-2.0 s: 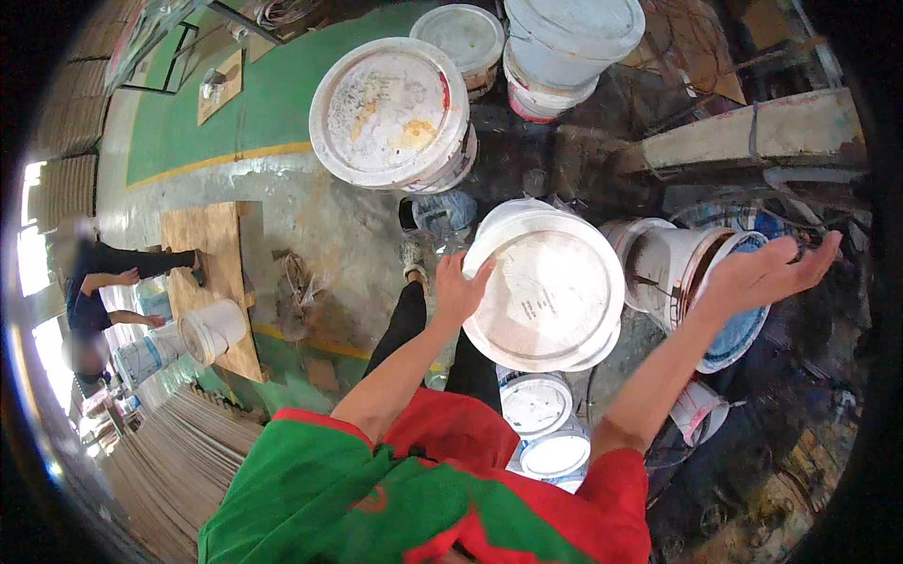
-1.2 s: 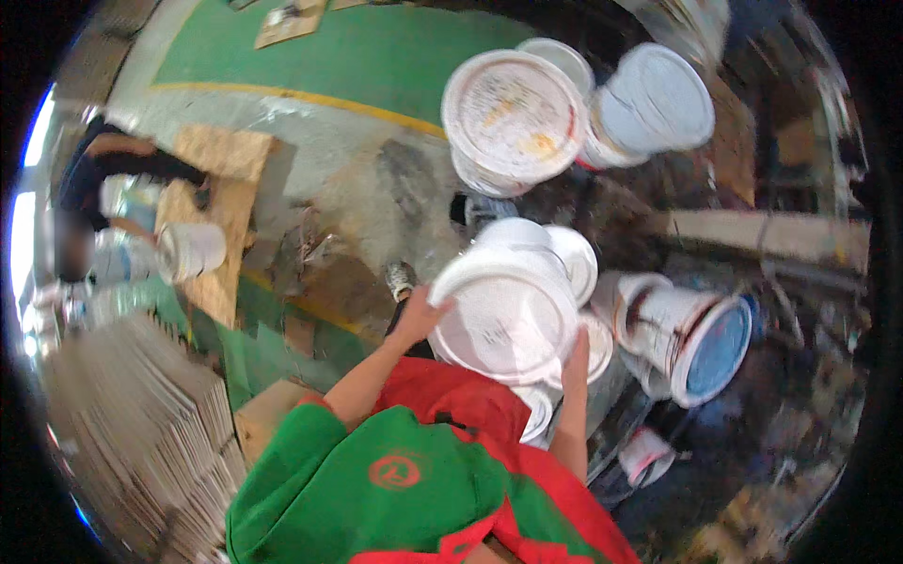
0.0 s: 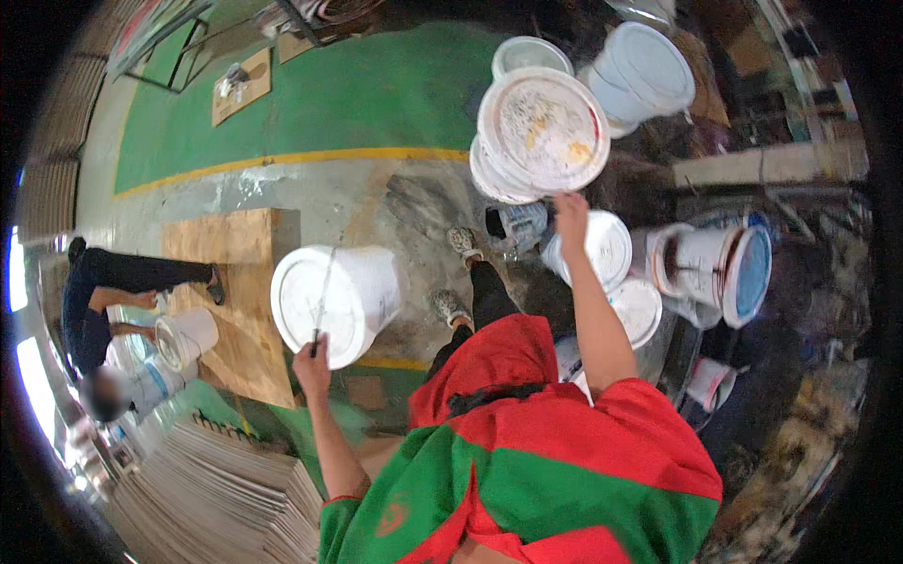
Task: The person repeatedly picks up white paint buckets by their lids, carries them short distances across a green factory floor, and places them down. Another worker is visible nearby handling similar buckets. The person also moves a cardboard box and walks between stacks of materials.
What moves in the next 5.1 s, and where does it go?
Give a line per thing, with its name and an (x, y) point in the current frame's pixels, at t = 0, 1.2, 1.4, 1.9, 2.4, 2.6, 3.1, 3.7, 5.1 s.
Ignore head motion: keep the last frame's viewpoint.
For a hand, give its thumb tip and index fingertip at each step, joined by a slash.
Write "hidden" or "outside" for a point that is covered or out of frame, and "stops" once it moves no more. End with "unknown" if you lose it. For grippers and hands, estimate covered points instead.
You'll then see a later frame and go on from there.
plain white lidded bucket: (333, 303) (381, 400) (356, 402) (338, 431) (353, 416) (328, 418) (266, 428) (254, 435) (226, 400)
white bucket with yellow and red stained lid: (543, 131) (397, 151) (312, 168) (228, 248) (224, 285) (223, 289) (226, 305) (219, 317) (215, 334)
left hand: (323, 340)/(321, 356) (380, 427)/(392, 420) (363, 422)/(374, 416) (352, 430)/(363, 425) (362, 432)/(372, 426) (335, 435)/(346, 430) (279, 438)/(288, 434) (264, 450)/(270, 444) (330, 380)/(335, 376)
right hand: (547, 204)/(558, 195) (419, 108)/(422, 110) (309, 135)/(315, 145) (207, 213)/(223, 227) (199, 258)/(215, 271) (197, 261)/(214, 270) (193, 285)/(214, 275) (208, 302)/(213, 292) (227, 347)/(229, 345)

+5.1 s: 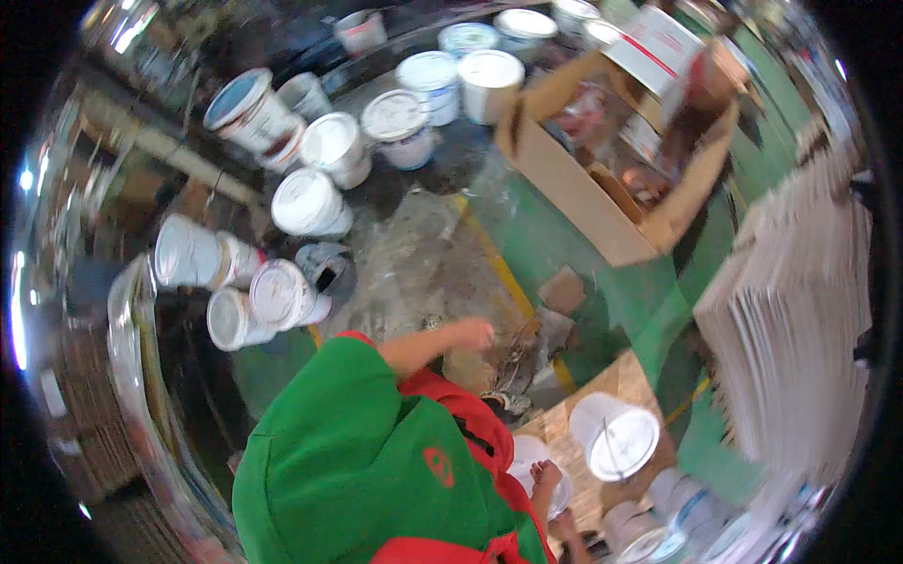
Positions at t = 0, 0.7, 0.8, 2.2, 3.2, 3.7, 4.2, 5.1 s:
white bucket with blue-spotted lid: (398, 127) (398, 127) (398, 127) (398, 127) (400, 133) (423, 196) (430, 207) (417, 163)
left hand: (480, 342)/(479, 339) (361, 371)/(363, 379) (385, 378)/(390, 385) (316, 192)/(320, 199) (323, 201)/(324, 208) (342, 194)/(341, 200) (360, 176)/(356, 171) (348, 160)/(343, 160)
right hand: (546, 459)/(543, 457) (497, 266)/(497, 272) (499, 244)/(499, 254) (422, 159)/(427, 167) (407, 145)/(415, 157) (432, 207)/(442, 217) (482, 185)/(478, 199) (439, 158)/(447, 161)

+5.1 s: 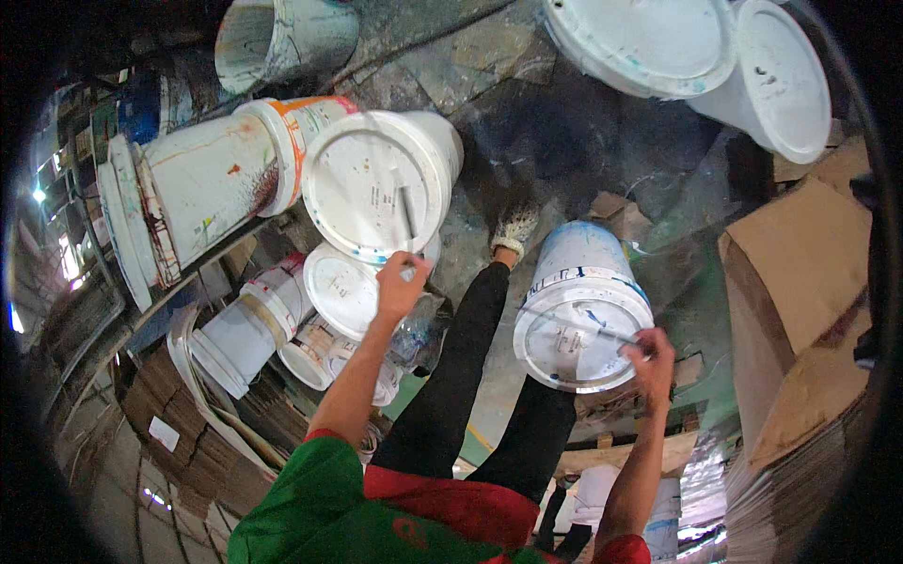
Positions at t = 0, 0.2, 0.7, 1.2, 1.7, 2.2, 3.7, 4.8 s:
white bucket with blue-spotted lid: (583, 313) (586, 319) (603, 375) (565, 512) (553, 527) (570, 522) (589, 525) hidden
white bucket with off-white lid: (381, 183) (373, 185) (402, 194) (533, 316) (659, 463) (668, 501) (641, 529) hidden
left hand: (429, 264)/(415, 251) (364, 210)/(368, 219) (310, 196)/(307, 218) (586, 329)/(534, 330) (674, 467)/(673, 454) (667, 497)/(670, 489) (492, 460)/(487, 452) (489, 295)/(486, 293)
right hand: (627, 345)/(637, 343) (574, 395)/(592, 387) (560, 421)/(564, 418) (557, 527)/(551, 510) (557, 529)/(551, 523) (557, 531)/(553, 531) (616, 504)/(616, 501) (821, 163)/(808, 166)

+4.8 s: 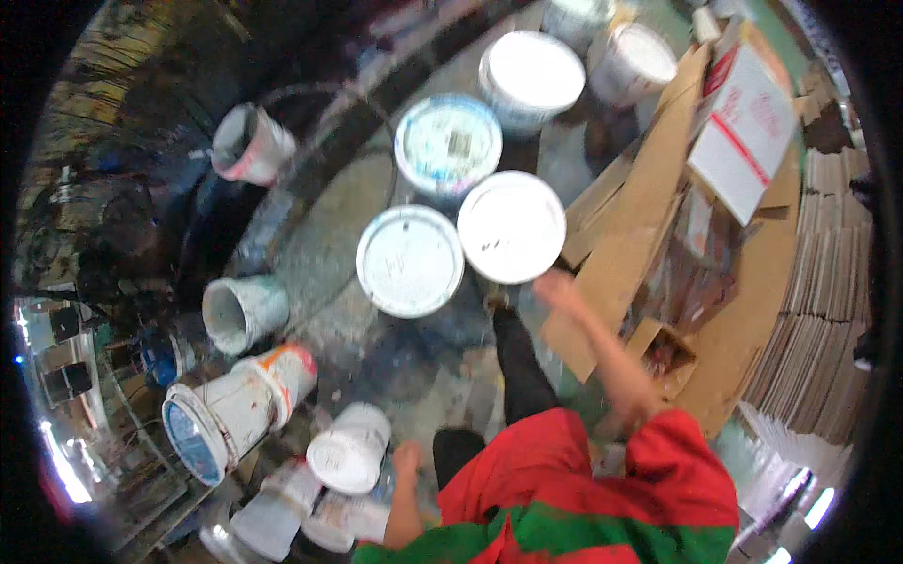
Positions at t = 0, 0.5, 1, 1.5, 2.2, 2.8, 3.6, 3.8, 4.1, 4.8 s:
white bucket with blue lettering and a hole in its lid: (409, 261) (409, 261) (409, 261) (404, 231) (415, 258) (437, 248) (351, 294) (306, 320) (286, 325) (305, 332)
white bucket with black-marked lid: (511, 227) (511, 227) (511, 227) (515, 233) (511, 265) (508, 262) (506, 257) (505, 284) (520, 376) (473, 485)
left hand: (412, 438)/(413, 438) (401, 314)/(409, 319) (390, 326)/(408, 323) (367, 310)/(386, 320) (360, 289)/(363, 301) (395, 325)/(401, 340) (310, 331)/(310, 342) (286, 347)/(289, 353) (273, 323)/(275, 328) (279, 334)/(272, 343)
right hand: (540, 284)/(539, 287) (535, 174)/(538, 183) (539, 183)/(546, 193) (573, 207)/(561, 213) (548, 301)/(537, 291) (567, 234)/(558, 242) (500, 294)/(515, 294) (499, 319)/(512, 323) (523, 416)/(529, 419) (474, 491)/(468, 490)

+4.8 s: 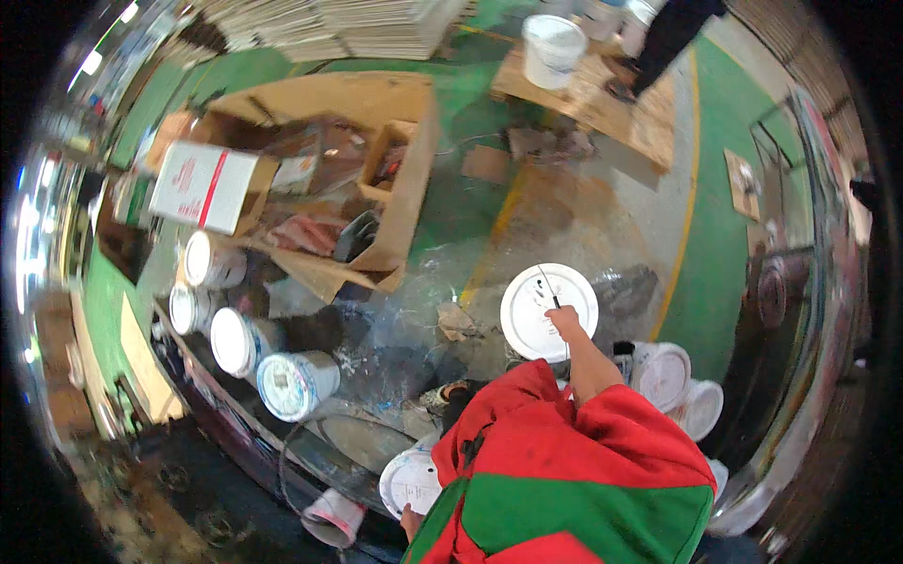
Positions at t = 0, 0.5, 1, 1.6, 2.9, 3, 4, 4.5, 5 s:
white bucket with blue lettering and a hole in its lid: (413, 482) (413, 358) (454, 214) (470, 140) (535, 29) (536, 28) hidden hidden hidden
white bucket with black-marked lid: (549, 312) (608, 324) (630, 305) (618, 221) (620, 79) (621, 76) hidden hidden hidden
left hand: (406, 501)/(418, 507) (416, 363)/(418, 378) (453, 205)/(451, 216) (475, 114)/(471, 122) (548, 15)/(538, 22) (552, 15)/(542, 22) (611, 206)/(606, 202) (549, 396)/(547, 394) (424, 437)/(428, 433)
right hand: (547, 314)/(554, 317) (619, 319)/(619, 327) (641, 308)/(644, 317) (640, 210)/(640, 214) (625, 62)/(628, 69) (621, 61)/(622, 67) (345, 208)/(346, 205) (431, 228)/(430, 222) (337, 294)/(343, 287)

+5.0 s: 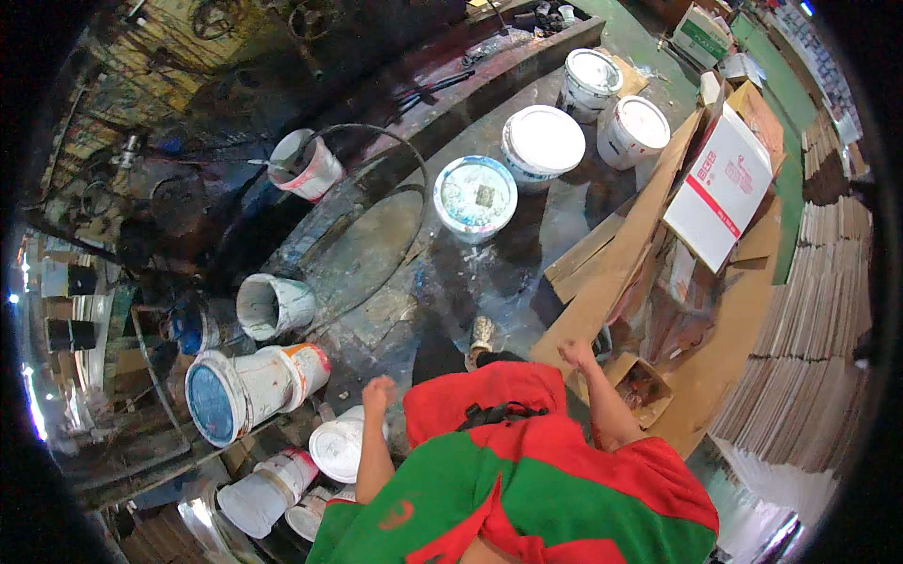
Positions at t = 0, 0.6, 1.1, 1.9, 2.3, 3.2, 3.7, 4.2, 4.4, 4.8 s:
white bucket lid: (545, 138) (545, 138) (546, 147) (459, 131) (222, 342) (198, 409) hidden hidden hidden hidden
left hand: (385, 380)/(388, 382) (358, 195)/(364, 201) (444, 372)/(449, 379) (500, 377)/(508, 376) (530, 437)/(535, 429) (436, 375)/(442, 373) (446, 249)/(457, 256) (429, 220)/(442, 230) (422, 201)/(430, 209) (478, 176)/(472, 187)
right hand: (556, 344)/(559, 348) (563, 210)/(562, 218) (563, 178)/(559, 188) (498, 155)/(497, 159) (257, 320)/(270, 319) (565, 179)/(567, 177) (570, 181)/(570, 185) (629, 215)/(631, 219) (607, 149)/(612, 150) (512, 126)/(521, 128)

